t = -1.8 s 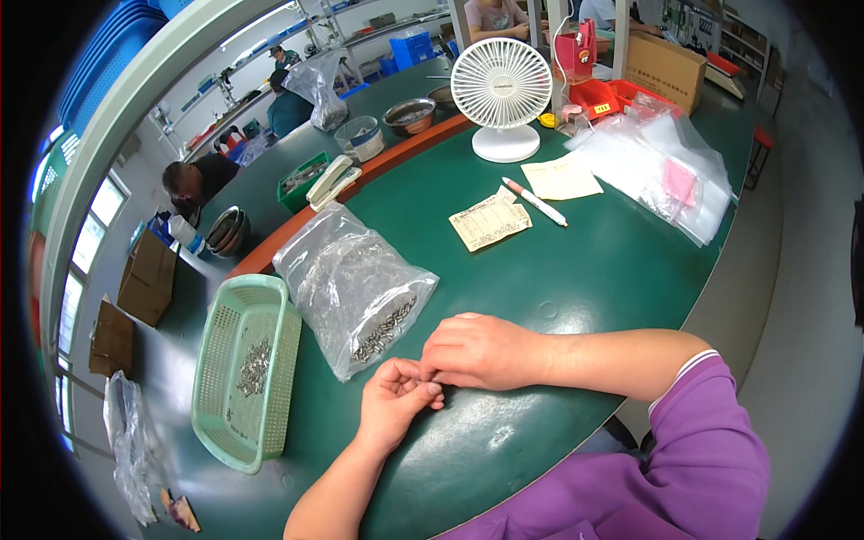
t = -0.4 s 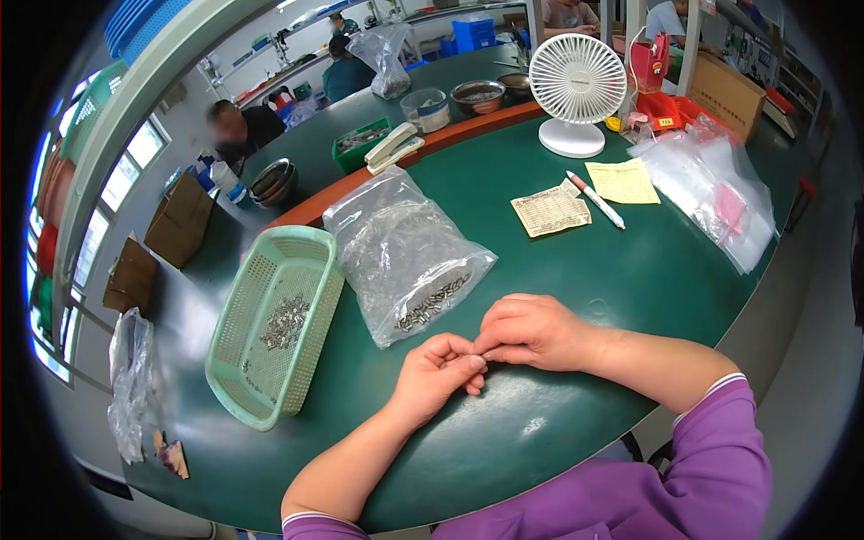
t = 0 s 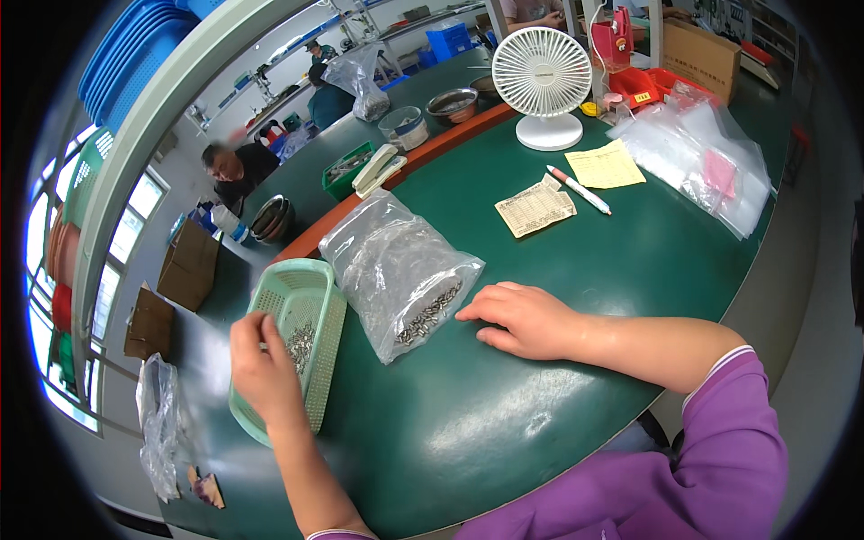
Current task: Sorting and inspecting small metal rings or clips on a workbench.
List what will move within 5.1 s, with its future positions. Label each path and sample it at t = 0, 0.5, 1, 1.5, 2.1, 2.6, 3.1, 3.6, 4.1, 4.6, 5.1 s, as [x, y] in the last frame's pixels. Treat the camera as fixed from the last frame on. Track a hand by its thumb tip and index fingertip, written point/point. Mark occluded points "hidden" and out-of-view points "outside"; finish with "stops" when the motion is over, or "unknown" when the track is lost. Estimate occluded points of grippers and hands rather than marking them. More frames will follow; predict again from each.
left hand: [272, 320]/[270, 316] [439, 364]/[432, 324] [400, 290]/[381, 270] [392, 249]/[384, 239] [426, 296]/[414, 287] [442, 334]/[430, 294] [433, 336]/[430, 299] [459, 341]/[458, 327] [422, 321]/[418, 319] [444, 366]/[446, 356] [457, 378]/[456, 370]
right hand: [484, 339]/[465, 315] [486, 332]/[467, 296] [465, 338]/[449, 307] [461, 338]/[448, 312] [468, 334]/[455, 307] [472, 334]/[461, 315] [486, 337]/[476, 326] [483, 333]/[483, 327] [475, 378]/[475, 371] [482, 353]/[484, 347] [495, 309]/[498, 304]

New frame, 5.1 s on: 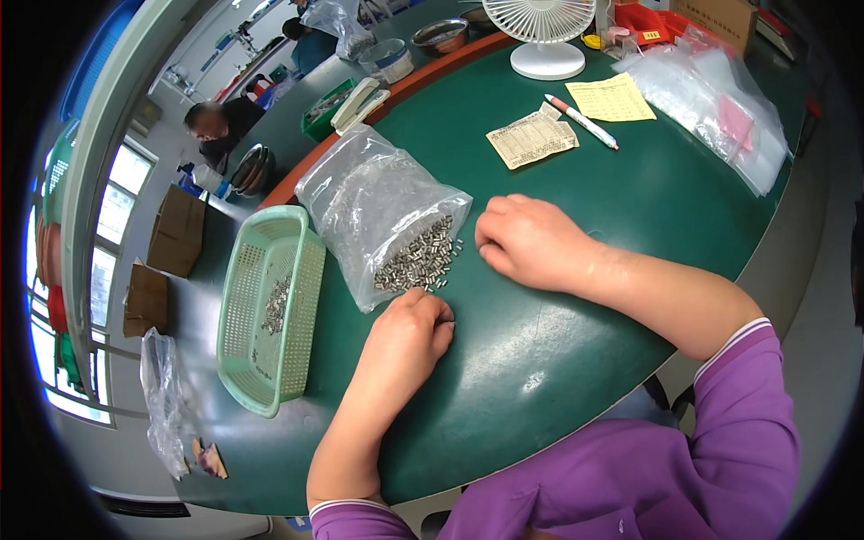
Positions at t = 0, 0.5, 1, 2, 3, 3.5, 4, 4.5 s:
small metal sleeves: hidden [473, 308] [455, 285] [453, 299] [451, 292] [454, 300] [464, 331] [460, 332]
left hand: [446, 328]/[445, 318] [473, 311]/[469, 305] [457, 286]/[461, 283] [446, 297]/[453, 290] [454, 298]/[451, 289] [459, 300]/[452, 297] [463, 332]/[478, 318] [460, 337]/[464, 321]
right hand: [488, 250]/[491, 244] [474, 246]/[459, 243] [471, 262]/[460, 251] [465, 296]/[460, 283] [469, 294]/[451, 284] [474, 300]/[463, 293] [471, 335]/[470, 322] [473, 335]/[463, 327]

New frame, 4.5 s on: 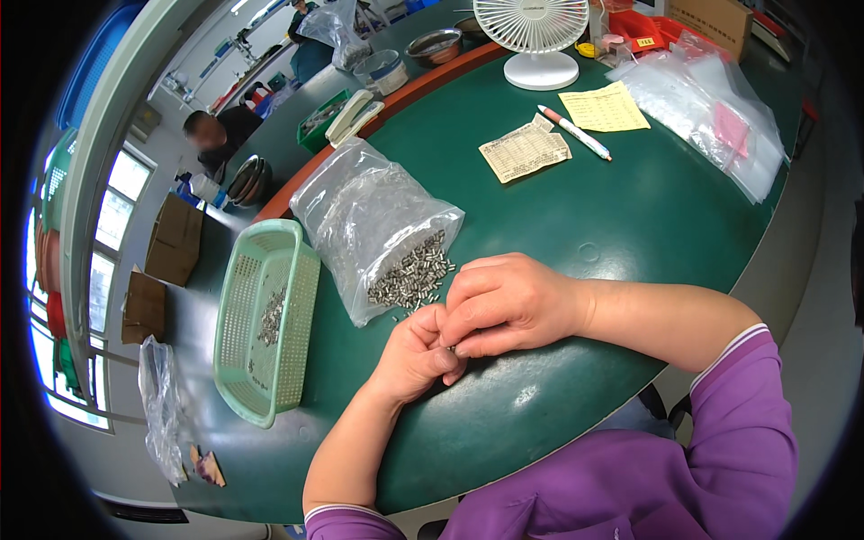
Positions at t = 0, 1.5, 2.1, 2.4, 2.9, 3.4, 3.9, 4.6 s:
small metal sleeves: [451, 348] [447, 316] [445, 321] [441, 319] [441, 309] [445, 300] [447, 288] [450, 314]
left hand: [450, 353]/[455, 336] [445, 318]/[441, 308] [451, 328]/[440, 318] [449, 324]/[440, 315] [446, 313]/[445, 306] [433, 305]/[444, 297] [427, 298]/[451, 301] [452, 318]/[453, 307]
right hand: [463, 350]/[453, 343] [458, 316]/[451, 305] [460, 318]/[458, 308] [461, 321]/[456, 313] [463, 313]/[454, 304] [456, 306]/[451, 290] [451, 280]/[443, 287] [466, 317]/[456, 305]

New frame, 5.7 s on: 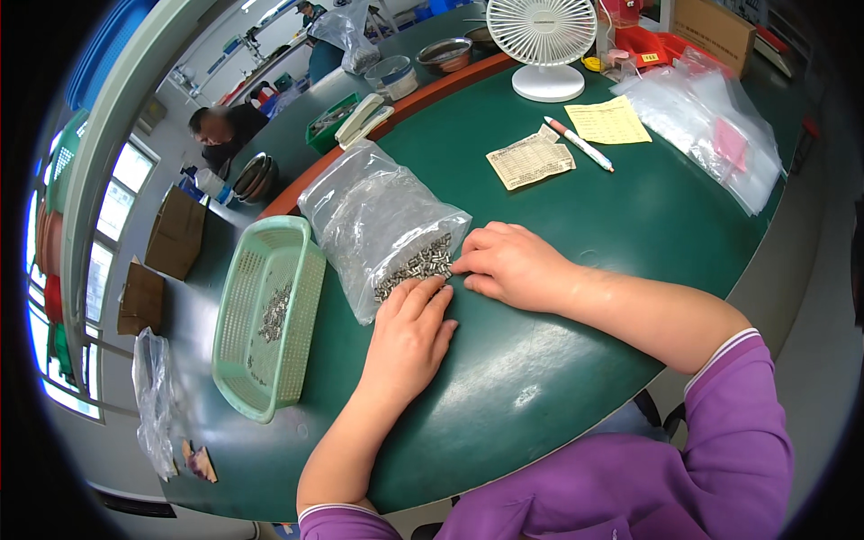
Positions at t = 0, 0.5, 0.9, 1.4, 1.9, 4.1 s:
left hand: [448, 325]/[448, 290] [456, 327]/[453, 287] [458, 330]/[458, 291] [455, 330]/[436, 257] [454, 331]/[432, 257] [443, 315]/[441, 288]
right hand: [472, 284]/[460, 268] [466, 281]/[459, 268] [469, 287]/[466, 280] [470, 253]/[472, 245] [467, 272]/[464, 262] [463, 291]/[462, 276]

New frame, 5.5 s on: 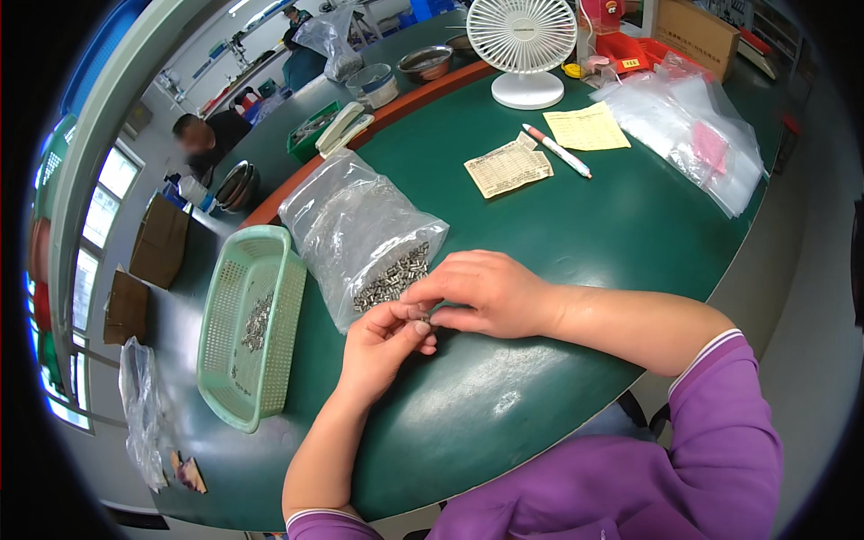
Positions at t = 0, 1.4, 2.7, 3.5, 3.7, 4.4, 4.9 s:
small metal sleeves: [425, 319] [419, 323] [445, 279] [434, 308] [402, 303] hidden hidden
left hand: [423, 322]/[425, 314] [420, 320]/[423, 317] [429, 317]/[442, 320] [428, 312]/[436, 312] [393, 305]/[408, 304] [248, 287]/[241, 279] [418, 337]/[414, 270]
right hand: [436, 321]/[410, 299] [435, 328]/[427, 316] [442, 261]/[437, 283] [450, 313]/[431, 295] [448, 296]/[430, 273] [453, 296]/[432, 284] [449, 294]/[438, 283]

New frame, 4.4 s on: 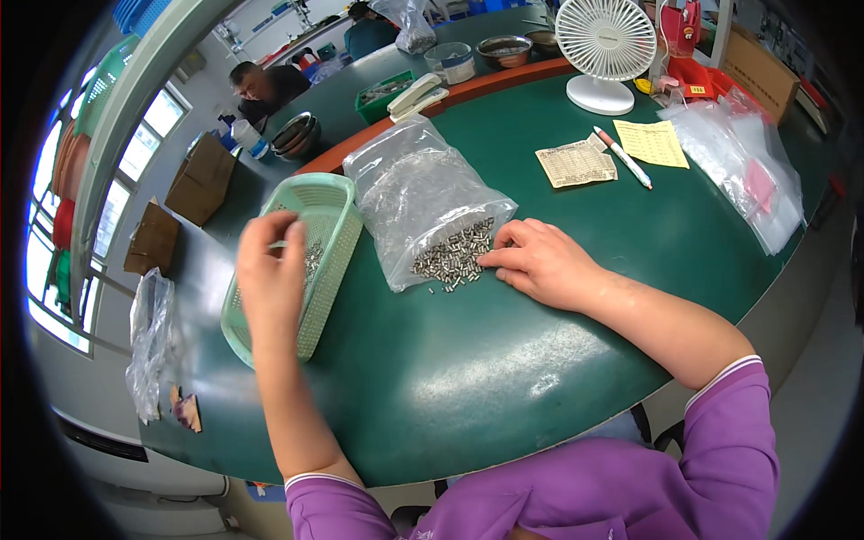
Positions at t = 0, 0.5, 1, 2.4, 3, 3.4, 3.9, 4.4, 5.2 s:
small metal sleeves: hidden hidden hidden [471, 293] [483, 311] [475, 294] [475, 304] [485, 316] [492, 278]
left hand: [299, 231]/[293, 222] [462, 310]/[473, 243] [470, 317]/[480, 246] [470, 297]/[474, 292] [478, 307]/[483, 308] [471, 295]/[480, 296] [477, 311]/[471, 296] [482, 320]/[479, 312] [470, 292]/[484, 306]
right hand: [503, 276]/[485, 261] [500, 273]/[492, 261] [500, 273]/[490, 261] [496, 285]/[498, 273] [492, 314]/[488, 300] [493, 300]/[476, 277] [494, 305]/[482, 295] [493, 319]/[490, 305] [496, 271]/[490, 280]

